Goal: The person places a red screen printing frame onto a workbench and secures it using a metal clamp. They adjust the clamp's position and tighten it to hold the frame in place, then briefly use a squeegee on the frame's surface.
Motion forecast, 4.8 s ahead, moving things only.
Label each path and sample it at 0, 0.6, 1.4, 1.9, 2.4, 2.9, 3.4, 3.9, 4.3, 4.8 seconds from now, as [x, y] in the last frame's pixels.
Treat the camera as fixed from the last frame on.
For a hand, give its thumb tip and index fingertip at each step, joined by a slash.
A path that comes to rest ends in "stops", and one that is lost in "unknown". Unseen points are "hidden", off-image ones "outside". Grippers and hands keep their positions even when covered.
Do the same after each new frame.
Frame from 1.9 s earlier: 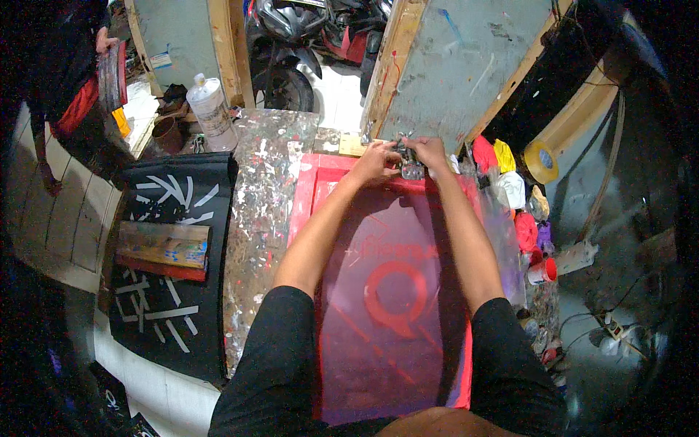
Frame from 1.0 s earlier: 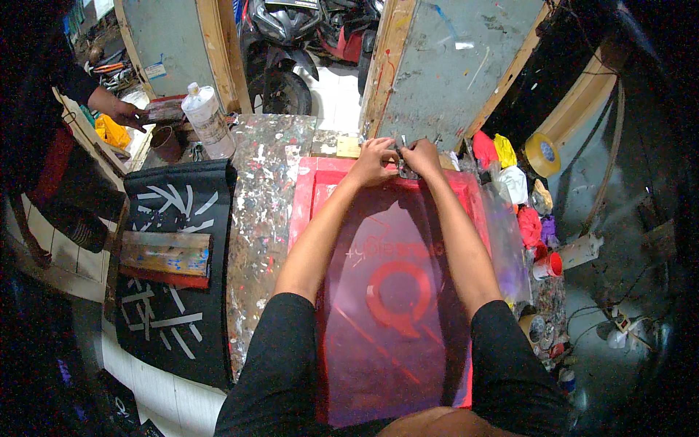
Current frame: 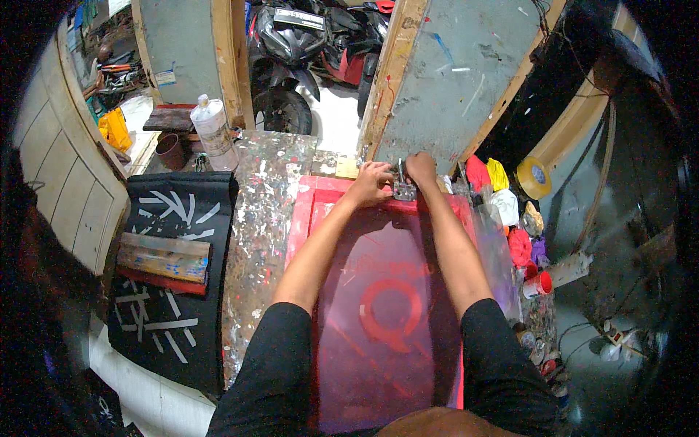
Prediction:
metal hinge clamp: [403, 188] [400, 190] [397, 176] [323, 380] outside outside outside outside outside outside
left hand: [392, 194]/[392, 182] [392, 194]/[394, 182] [381, 178]/[387, 169] [322, 378]/[286, 337] outside outside outside outside outside outside
right hand: [403, 156]/[410, 169] [398, 168]/[406, 177] [398, 143]/[402, 153] [281, 333]/[294, 332] outside [309, 403]/[312, 402] [306, 370]/[310, 369] outside outside outside

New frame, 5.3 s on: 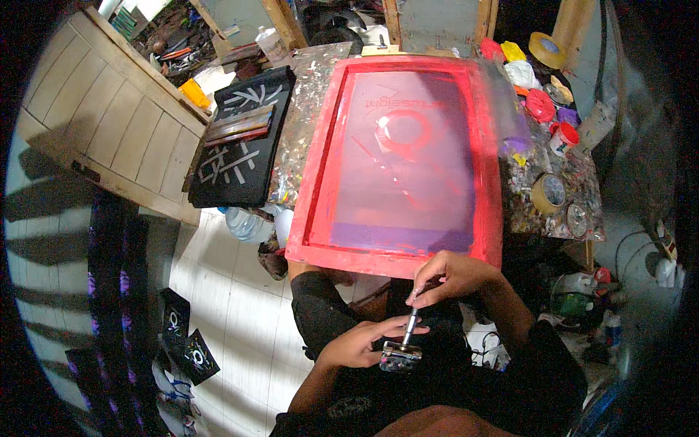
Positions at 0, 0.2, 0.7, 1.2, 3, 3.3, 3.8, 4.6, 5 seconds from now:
metal hinge clamp: [402, 351] [420, 340] [419, 323] [392, 332] [390, 328] [389, 328] [388, 328] [392, 324] [411, 288]
small metal wing nut: [416, 297] [440, 287] [452, 279] [423, 283] [412, 290] [410, 289] [411, 290] [412, 283] [427, 242]
left hand: [395, 362]/[414, 316] [404, 349]/[436, 305] [409, 324]/[442, 286] [384, 334]/[412, 294] [379, 329]/[407, 298] [376, 327]/[406, 297] [375, 327]/[406, 301] [385, 325]/[407, 291] [394, 289]/[418, 244]
right hand: [421, 309]/[413, 302] [434, 293]/[432, 289] [455, 269]/[457, 278] [447, 236]/[443, 275] [452, 247]/[443, 287] [445, 254]/[435, 287] [450, 257]/[431, 273] [416, 287]/[413, 280] [424, 264]/[421, 255]

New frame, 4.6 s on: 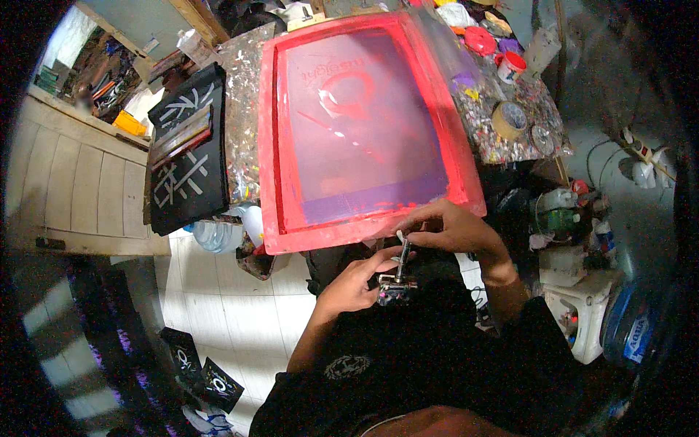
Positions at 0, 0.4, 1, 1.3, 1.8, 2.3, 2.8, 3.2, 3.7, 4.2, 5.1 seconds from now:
metal hinge clamp: [398, 285] [404, 243] [512, 109] [530, 100] hidden hidden hidden hidden hidden hidden hidden
metal hinge clamp: hidden hidden hidden hidden [518, 106] [456, 38] [353, 20] [352, 21] [361, 18] [360, 18] [354, 20]
small metal wing nut: [404, 238] [407, 192] [506, 92] hidden hidden hidden hidden hidden hidden hidden hidden
left hand: [390, 288]/[401, 248] [388, 250]/[399, 197] [376, 145]/[356, 100] [281, 121]/[255, 102] [281, 127]/[259, 105] [283, 126]/[260, 106] [328, 40]/[312, 18] [342, 25]/[339, 19] stops
right hand: [410, 241]/[403, 235] [411, 215]/[403, 208] [508, 99]/[506, 103] [521, 90]/[527, 91] [514, 97]/[519, 101] [446, 23]/[454, 29] [343, 12]/[353, 18] [344, 14]/[361, 18] [358, 4]/[367, 11] [353, 5]/[366, 9] [344, 6]/[356, 12]

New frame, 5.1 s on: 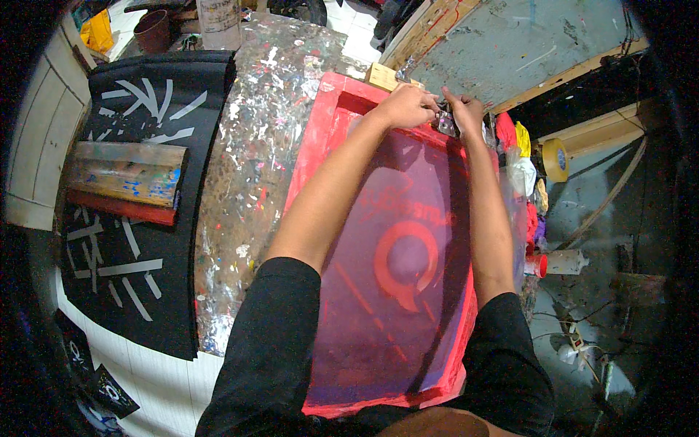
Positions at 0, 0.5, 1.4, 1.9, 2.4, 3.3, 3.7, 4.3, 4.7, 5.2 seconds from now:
left hand: [434, 115]/[435, 111] [431, 121]/[434, 112] [447, 101]/[445, 89] [449, 102]/[446, 92] [453, 101]/[446, 90] [425, 82]/[431, 67] [420, 78]/[424, 67] [431, 83]/[436, 70] [427, 85]/[427, 70] [429, 86]/[428, 70]
right hand: [444, 90]/[449, 106] [451, 87]/[451, 107] [455, 88]/[447, 102] [461, 91]/[453, 112] [460, 93]/[453, 113] [462, 85]/[454, 113] stops

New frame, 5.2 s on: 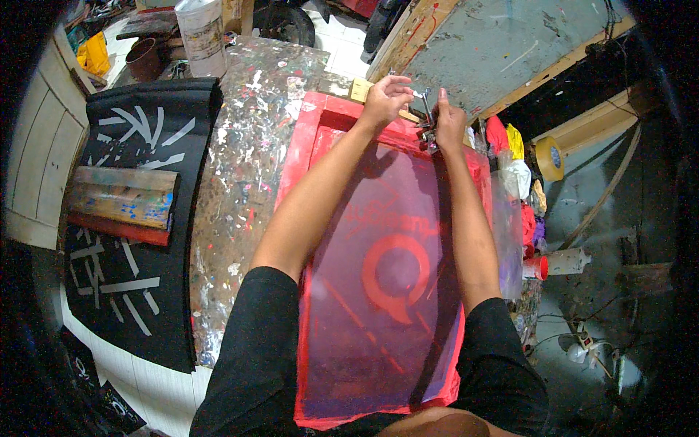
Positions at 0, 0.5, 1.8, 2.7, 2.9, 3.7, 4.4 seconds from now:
left hand: [411, 97]/[410, 80] [422, 104]/[420, 92] [416, 141]/[413, 135] [414, 137]/[414, 121] [415, 136]/[420, 119] stops
right hand: [441, 92]/[439, 121] [440, 92]/[439, 120] [431, 111]/[426, 121] [434, 102]/[431, 118] [435, 101]/[438, 114] [438, 96]/[434, 106] [437, 92]/[432, 106]

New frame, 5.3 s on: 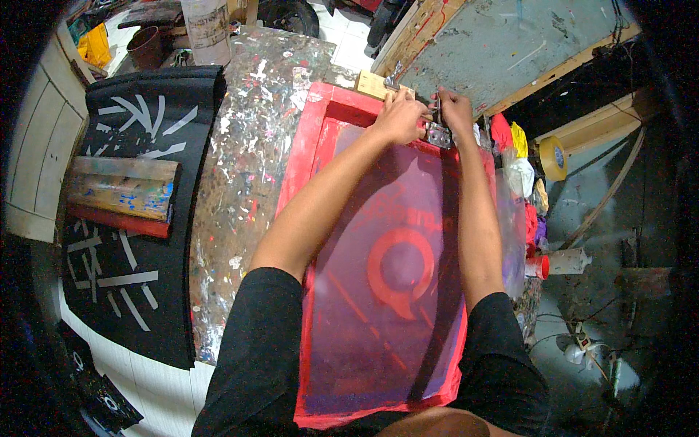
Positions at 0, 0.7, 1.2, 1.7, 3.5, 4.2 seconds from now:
metal hinge clamp: [438, 132] [432, 132] [432, 132] [429, 133] [421, 135] [423, 136]
left hand: [422, 134]/[426, 116] [418, 132]/[426, 110] [417, 131]/[428, 105] [414, 133]/[422, 112] [411, 129]/[414, 112] [409, 126]/[412, 110]
right hand: [439, 88]/[433, 98] [429, 92]/[438, 98] [435, 88]/[433, 104] [429, 89]/[433, 103] [431, 103]/[434, 100] [426, 89]/[430, 104]

